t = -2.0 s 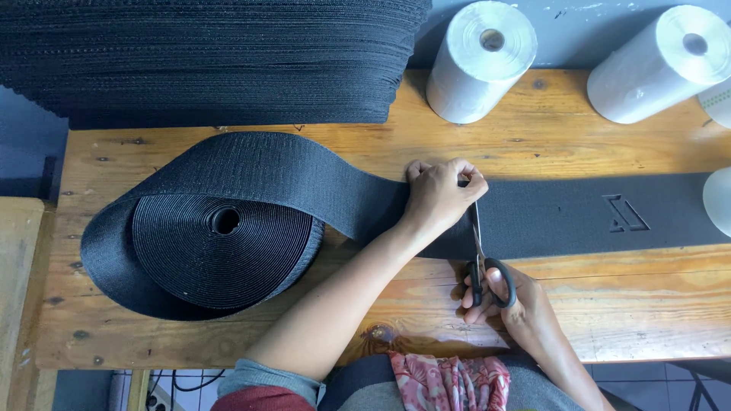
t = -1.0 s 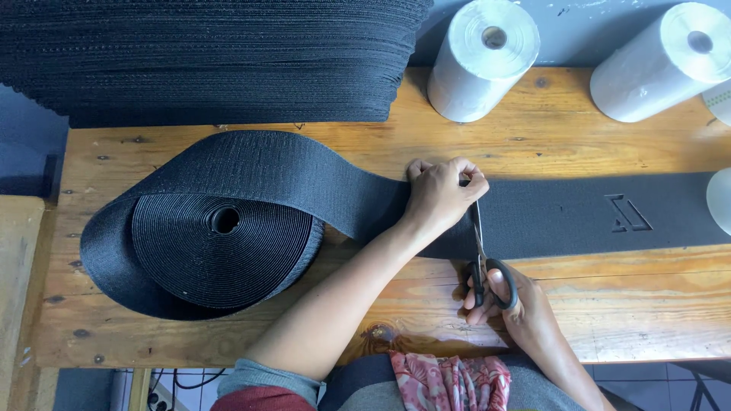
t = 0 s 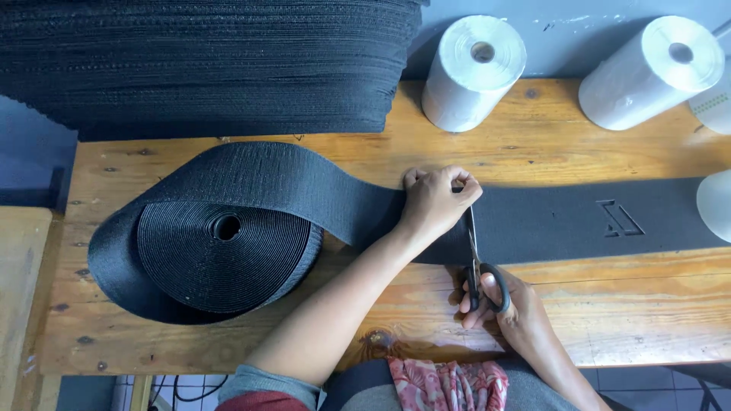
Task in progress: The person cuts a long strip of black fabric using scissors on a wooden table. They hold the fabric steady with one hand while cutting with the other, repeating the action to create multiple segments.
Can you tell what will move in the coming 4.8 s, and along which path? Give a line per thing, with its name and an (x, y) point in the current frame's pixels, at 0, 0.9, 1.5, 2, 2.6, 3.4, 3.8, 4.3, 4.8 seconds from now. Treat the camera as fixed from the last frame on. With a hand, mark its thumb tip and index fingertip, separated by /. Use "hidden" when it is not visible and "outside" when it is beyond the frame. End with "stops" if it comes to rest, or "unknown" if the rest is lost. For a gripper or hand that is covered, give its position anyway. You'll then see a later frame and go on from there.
left hand: (476, 186)/(472, 191) (464, 185)/(474, 162) (458, 191)/(460, 174) (473, 202)/(479, 173) (480, 178)/(472, 187) (478, 188)/(482, 191) (476, 191)/(479, 192) (477, 189)/(481, 186) (475, 190)/(479, 184)

